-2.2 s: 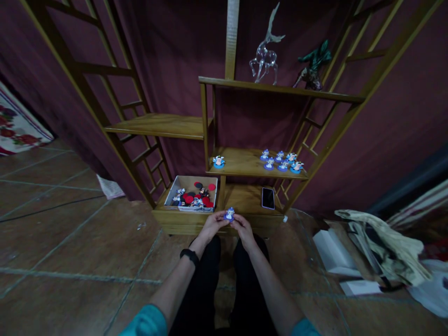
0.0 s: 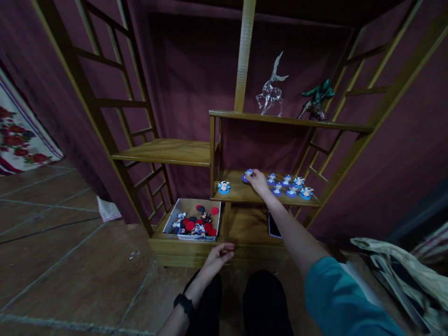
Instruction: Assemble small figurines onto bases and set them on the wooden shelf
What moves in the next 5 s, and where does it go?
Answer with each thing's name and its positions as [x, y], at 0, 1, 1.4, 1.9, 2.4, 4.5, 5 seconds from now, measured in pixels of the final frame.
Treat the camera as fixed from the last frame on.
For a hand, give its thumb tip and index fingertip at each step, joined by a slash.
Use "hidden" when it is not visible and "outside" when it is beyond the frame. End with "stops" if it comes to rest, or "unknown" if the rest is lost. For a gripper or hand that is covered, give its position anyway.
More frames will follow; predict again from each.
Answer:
left hand: [234, 254]/[234, 247] [234, 254]/[235, 248] [235, 255]/[235, 249] [216, 243]/[219, 240] [183, 230]/[182, 223] [196, 231]/[200, 229] [197, 232]/[199, 229]

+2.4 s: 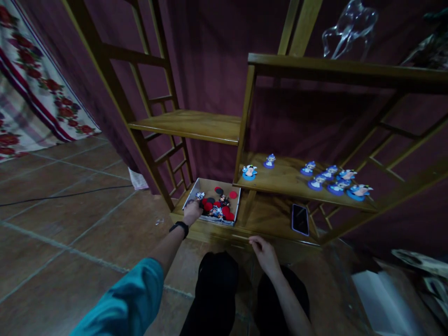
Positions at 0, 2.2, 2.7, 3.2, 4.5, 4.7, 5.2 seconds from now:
left hand: [201, 210]/[200, 202] [214, 213]/[218, 211] [215, 213]/[216, 211] [212, 200]/[211, 197] [218, 200]/[217, 202] [223, 207]/[223, 210] [255, 247]/[250, 250]

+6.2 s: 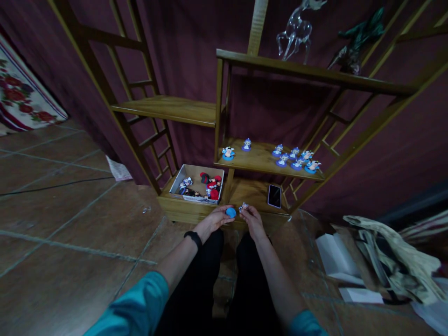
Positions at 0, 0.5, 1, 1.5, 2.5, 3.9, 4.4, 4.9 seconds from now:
left hand: [231, 219]/[233, 207] [235, 216]/[236, 210] [232, 207]/[237, 214] [233, 209]/[236, 212] [233, 207]/[235, 212] [236, 215]/[234, 217] stops

